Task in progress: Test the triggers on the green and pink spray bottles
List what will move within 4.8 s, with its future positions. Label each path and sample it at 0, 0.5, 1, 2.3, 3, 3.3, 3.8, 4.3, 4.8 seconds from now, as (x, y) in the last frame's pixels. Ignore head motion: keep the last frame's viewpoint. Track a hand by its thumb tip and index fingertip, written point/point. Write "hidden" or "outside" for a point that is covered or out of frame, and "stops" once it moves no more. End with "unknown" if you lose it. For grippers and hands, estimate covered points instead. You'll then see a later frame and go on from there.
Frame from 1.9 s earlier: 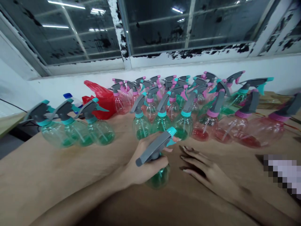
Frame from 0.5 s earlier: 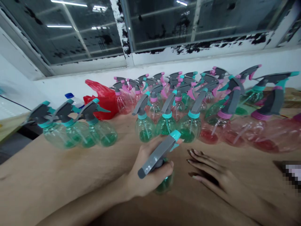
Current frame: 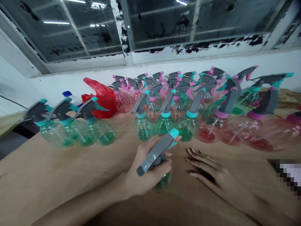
left hand: (168, 162)/(180, 146) (168, 159)/(173, 154) (167, 159)/(176, 138) (166, 156)/(173, 133) (169, 157)/(177, 142) (168, 157)/(175, 153) (166, 158)/(174, 146) (165, 158)/(176, 146) (166, 158)/(178, 143)

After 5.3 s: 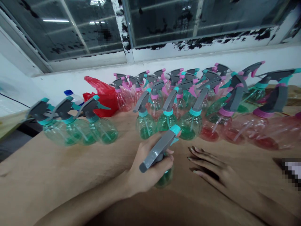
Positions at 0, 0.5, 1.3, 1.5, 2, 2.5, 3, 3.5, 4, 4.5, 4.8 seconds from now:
left hand: (171, 157)/(178, 155) (171, 158)/(180, 149) (167, 158)/(177, 150) (168, 157)/(178, 149) (169, 158)/(181, 147) (168, 157)/(179, 146) (169, 157)/(180, 143) (167, 157)/(175, 149) (168, 150)/(173, 136) (176, 162)/(165, 133) (164, 166)/(161, 150)
right hand: (199, 172)/(190, 160) (199, 172)/(189, 159) (199, 172)/(189, 160) (198, 173)/(189, 160) (199, 172)/(190, 160) (199, 173)/(190, 160) (199, 173)/(189, 160) (199, 172)/(189, 159) (199, 173)/(190, 161) (197, 173)/(188, 159) (188, 165)/(183, 154)

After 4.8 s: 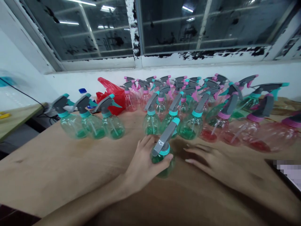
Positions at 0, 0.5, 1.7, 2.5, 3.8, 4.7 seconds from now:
green spray bottle: (164, 151) (126, 130) (130, 119) stops
green spray bottle: (151, 116) (151, 116) (150, 122) (165, 159) (174, 149) (174, 149)
left hand: (170, 155)/(167, 142) (130, 132)/(126, 126) (128, 126)/(124, 113) (177, 153)/(182, 137) (182, 146)/(191, 136) (180, 147)/(188, 137)
right hand: (189, 159)/(185, 150) (154, 126)/(158, 114) (143, 128)/(154, 115) (154, 192)/(159, 152) (196, 168)/(191, 148) (196, 167)/(191, 149)

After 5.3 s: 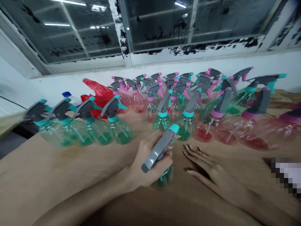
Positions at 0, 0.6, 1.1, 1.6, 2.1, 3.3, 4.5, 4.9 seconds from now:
left hand: (170, 154)/(179, 140) (169, 154)/(177, 148) (168, 154)/(178, 144) (167, 155)/(174, 145) (167, 156)/(178, 138) (170, 153)/(178, 146) (171, 152)/(178, 140) (170, 151)/(176, 146)

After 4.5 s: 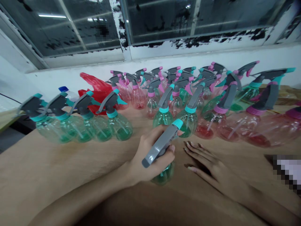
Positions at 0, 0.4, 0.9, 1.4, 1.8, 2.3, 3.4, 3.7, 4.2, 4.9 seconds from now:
green spray bottle: (162, 153) (161, 153) (162, 153) (162, 153) (161, 153) (161, 153) (161, 153) (162, 153) (159, 155) (138, 128)
left hand: (172, 149)/(180, 136) (172, 148)/(177, 142) (172, 149)/(178, 144) (172, 148)/(180, 136) (172, 147)/(180, 134) (170, 148)/(180, 135) (170, 146)/(177, 136) (174, 147)/(174, 135) (171, 162)/(165, 147) (142, 128)/(137, 119)

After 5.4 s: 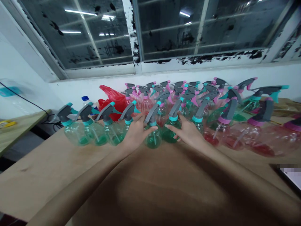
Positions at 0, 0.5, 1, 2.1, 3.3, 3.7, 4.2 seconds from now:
green spray bottle: (172, 121) (173, 124) (175, 132) (182, 159) (180, 152) stops
left hand: (157, 126)/(152, 117) (156, 124)/(150, 117) (156, 149)/(152, 135) (186, 152)/(195, 139) (184, 147)/(194, 140) (185, 147)/(190, 144) (184, 146)/(190, 142)
right hand: (167, 125)/(176, 114) (168, 130)/(174, 123) (170, 139)/(173, 128) (201, 176)/(194, 158) (203, 174)/(195, 158) stops

